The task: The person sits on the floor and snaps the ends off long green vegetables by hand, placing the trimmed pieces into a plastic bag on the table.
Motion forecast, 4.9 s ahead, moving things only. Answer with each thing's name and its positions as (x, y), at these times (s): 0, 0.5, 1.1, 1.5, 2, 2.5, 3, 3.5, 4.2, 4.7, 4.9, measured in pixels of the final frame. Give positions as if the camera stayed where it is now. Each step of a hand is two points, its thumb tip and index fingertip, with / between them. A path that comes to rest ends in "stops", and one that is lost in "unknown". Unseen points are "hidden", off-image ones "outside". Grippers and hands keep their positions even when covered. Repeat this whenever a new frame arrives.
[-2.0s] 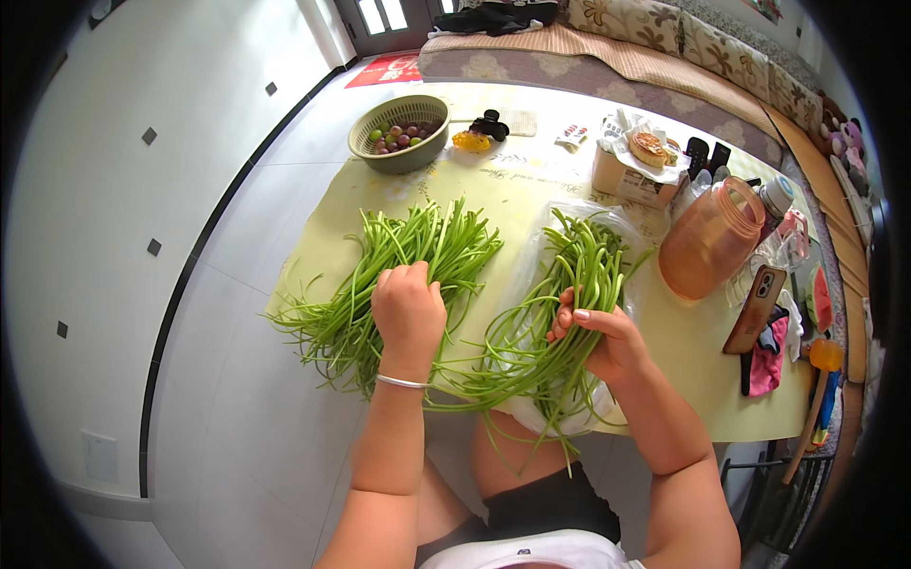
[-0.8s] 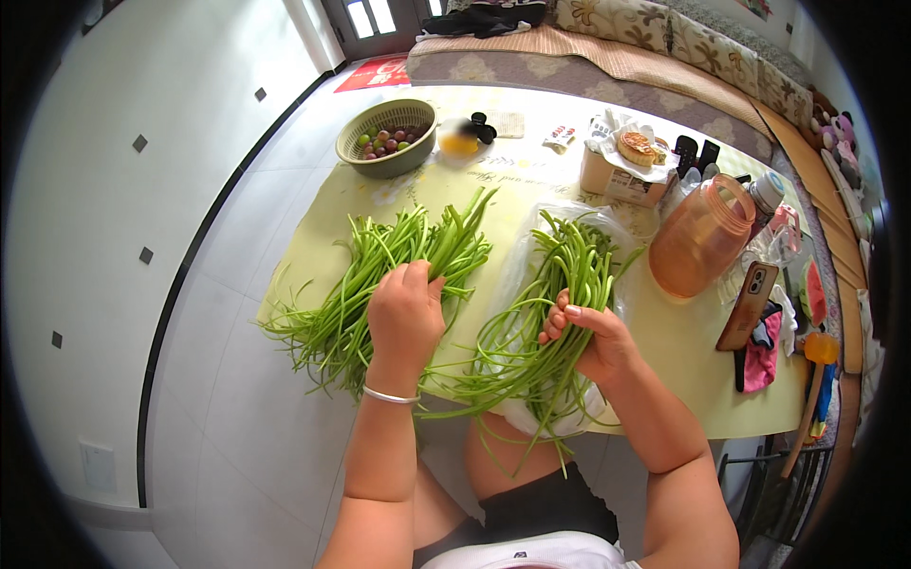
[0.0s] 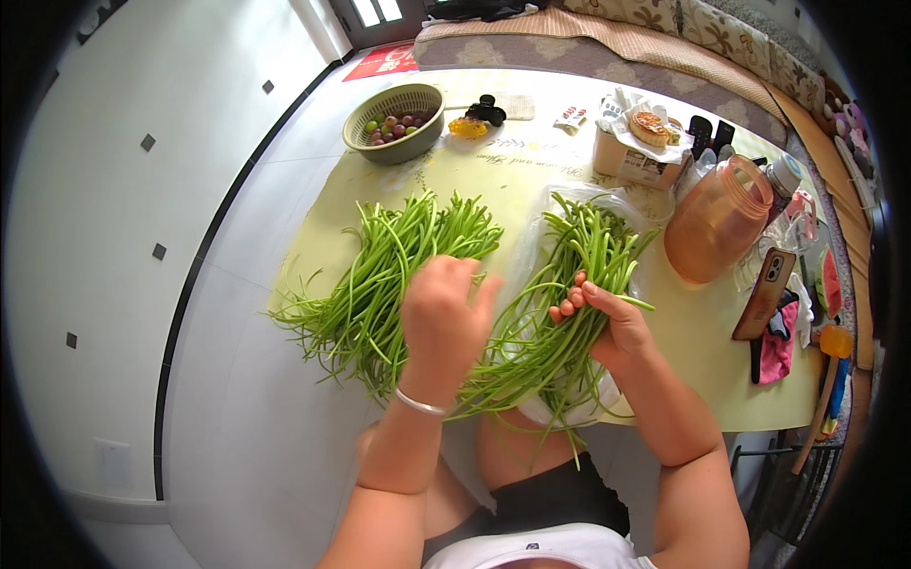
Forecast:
left hand: (494, 280)/(475, 267) (406, 268)/(393, 265) (470, 279)/(465, 272) (544, 325)/(534, 316) (419, 287)/(408, 286) (502, 301)/(499, 292) (523, 313)/(517, 300) (357, 286)/(352, 284) (382, 270)/(377, 260) (353, 280)/(347, 263) (382, 273)/(380, 255)
right hand: (589, 285)/(579, 277) (582, 285)/(570, 278) stops

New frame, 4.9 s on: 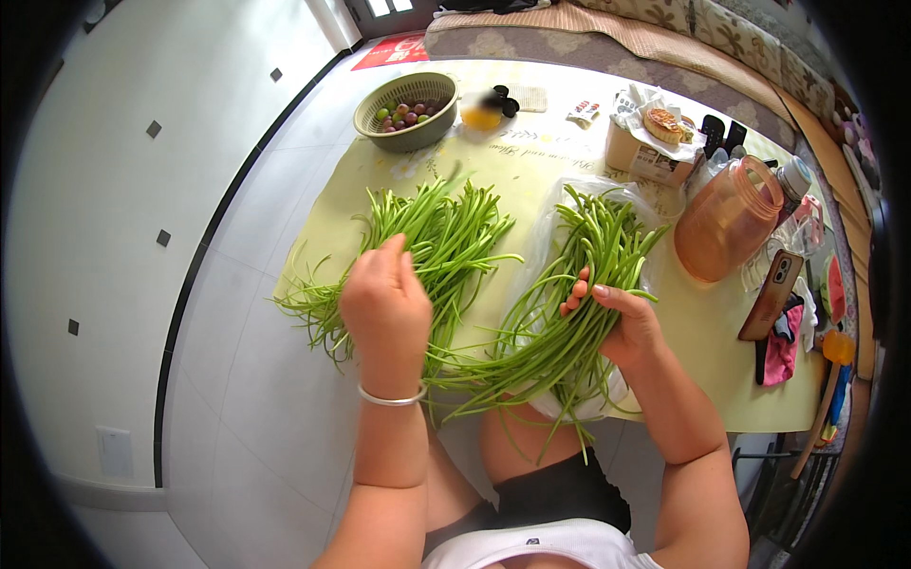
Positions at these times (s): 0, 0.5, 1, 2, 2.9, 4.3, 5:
bunch of long green vegetable stalks: (596, 314) (597, 309) (595, 311) (591, 315) (582, 312) (583, 315) (582, 301)
left hand: (401, 258)/(399, 240) (577, 330)/(578, 300) (361, 271)/(341, 273) (440, 261)/(423, 250) (418, 247)/(408, 238) (409, 246)/(389, 214) (596, 350)/(562, 264)

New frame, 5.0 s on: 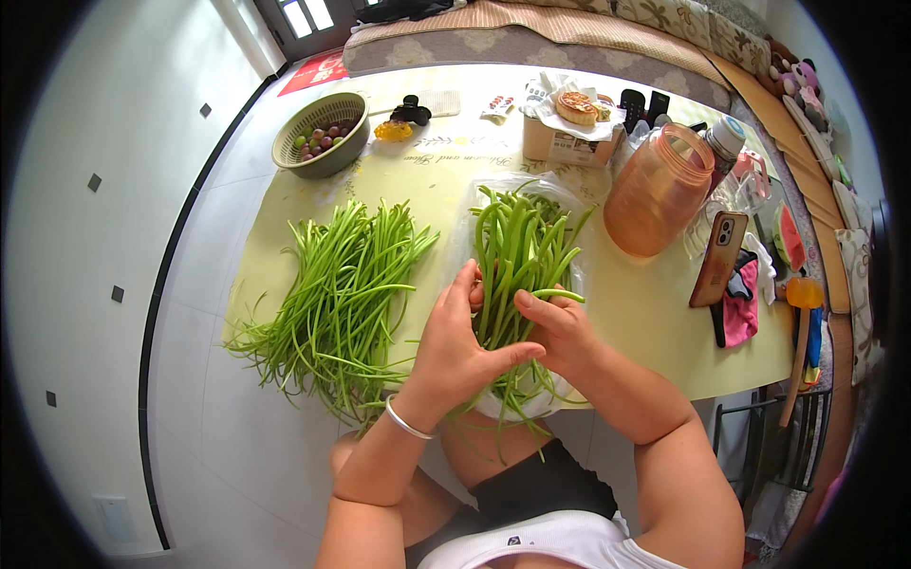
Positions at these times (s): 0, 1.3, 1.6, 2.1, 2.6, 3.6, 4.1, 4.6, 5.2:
bunch of long green vegetable stalks: (507, 302) (465, 304) (461, 302) (457, 298) (464, 300) (458, 302) (477, 305) (473, 304) (462, 301)
left hand: (531, 347)/(482, 268) (494, 324)/(497, 300) (490, 319)/(497, 296) (482, 313)/(481, 288) (493, 320)/(496, 289) (484, 321)/(481, 294) (511, 329)/(513, 298) (495, 324)/(501, 299) (484, 317)/(485, 296)
right hand: (519, 294)/(486, 286) (500, 304)/(492, 291) (499, 303)/(496, 297) (504, 293)/(500, 294) (510, 285)/(498, 277) (520, 282)/(505, 285) (504, 299)/(503, 290) (507, 295)/(504, 289) (513, 290)/(507, 284)

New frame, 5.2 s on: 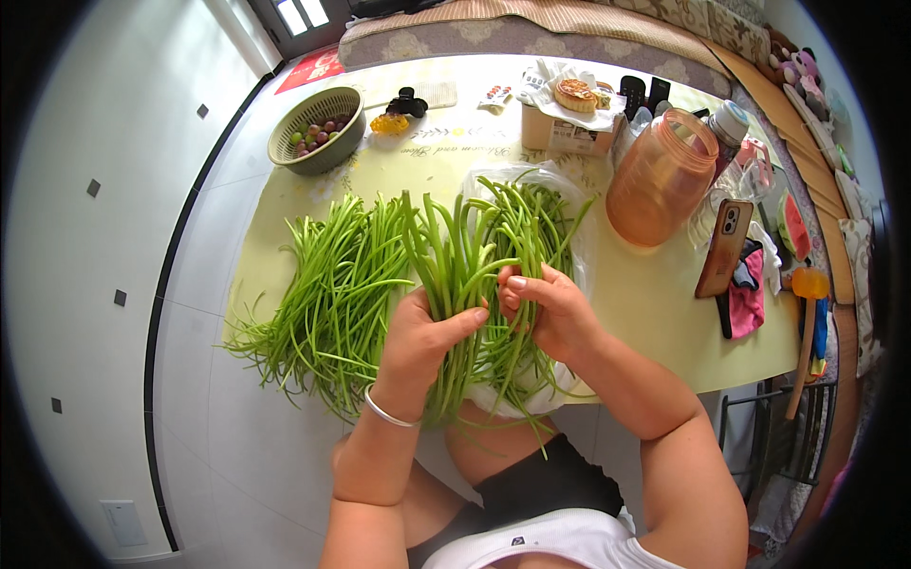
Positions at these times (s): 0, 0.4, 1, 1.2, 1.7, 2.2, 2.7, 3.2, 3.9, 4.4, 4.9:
bunch of long green vegetable stalks: (461, 296) (470, 296) (441, 291) (439, 286) (474, 293) (478, 297) (484, 295) (487, 302) (487, 303) (485, 305) (479, 301)
left hand: (484, 312)/(485, 290) (490, 317)/(496, 286) (458, 297)/(454, 280) (450, 294)/(448, 278) (483, 308)/(481, 279) (487, 314)/(484, 292) (492, 310)/(492, 295) (494, 320)/(494, 291) (492, 317)/(497, 294) (483, 303)/(479, 282) (469, 295)/(460, 281)
right hand: (514, 283)/(507, 278) (499, 300)/(495, 288) (503, 301)/(492, 288) (509, 287)/(500, 281) (513, 286)/(500, 280) (509, 284)/(497, 284) (515, 280)/(500, 276) (500, 304)/(497, 287) (507, 293)/(495, 285) (491, 315)/(491, 297) (504, 308)/(485, 293)

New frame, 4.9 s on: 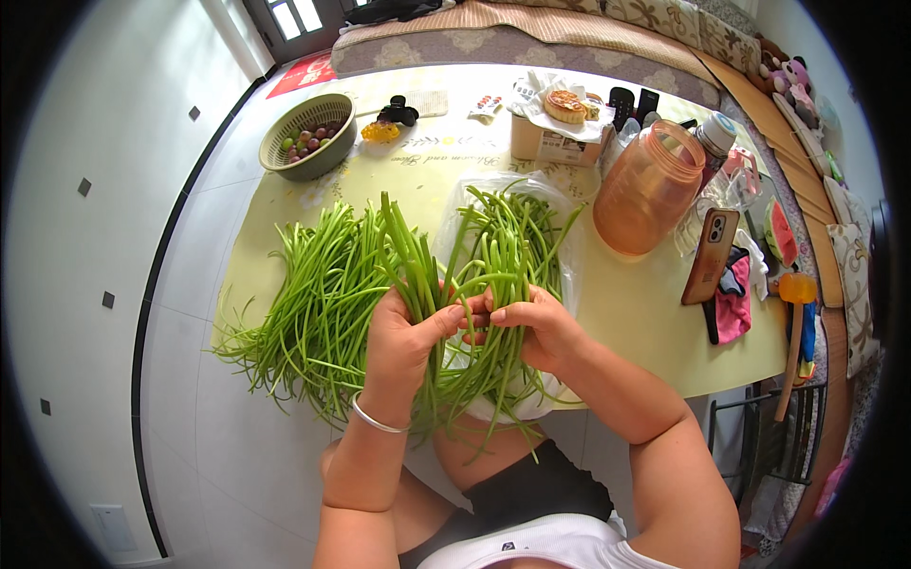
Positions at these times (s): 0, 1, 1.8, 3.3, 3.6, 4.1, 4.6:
bunch of long green vegetable stalks: (470, 307) (486, 312) (487, 312) (491, 315) (495, 313) (492, 322) (496, 323)
left hand: (460, 302)/(451, 288) (480, 323)/(482, 301) (482, 317)/(471, 294) (465, 299)/(477, 286) (481, 322)/(493, 329) (469, 313)/(477, 304) (478, 322)/(483, 311)
right hand: (494, 315)/(475, 300) (494, 301)/(483, 295) (475, 326)/(466, 305) (500, 298)/(487, 287) (491, 309)/(487, 303) (505, 289)/(492, 282) (498, 295)/(485, 291)

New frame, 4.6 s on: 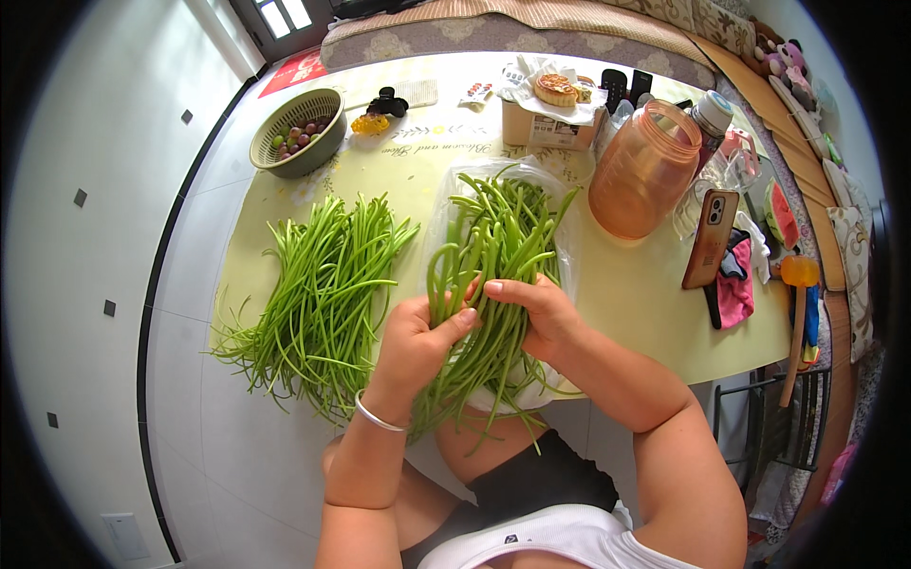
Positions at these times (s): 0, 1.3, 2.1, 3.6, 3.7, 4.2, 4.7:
bunch of long green vegetable stalks: (491, 313) (496, 312) (493, 305) (517, 279) (505, 281) (485, 304) (487, 290)
left hand: (472, 313)/(478, 301) (475, 319)/(475, 314) (468, 285)/(467, 262) (438, 296)/(446, 287) (433, 288)/(443, 281) (428, 300)/(424, 287) (406, 292)/(401, 283)
right hand: (492, 284)/(479, 281) (492, 282)/(490, 275) (478, 316)/(467, 279) (517, 206)/(533, 184) (504, 218)/(532, 178) (453, 275)/(476, 200) (588, 65)/(594, 62)

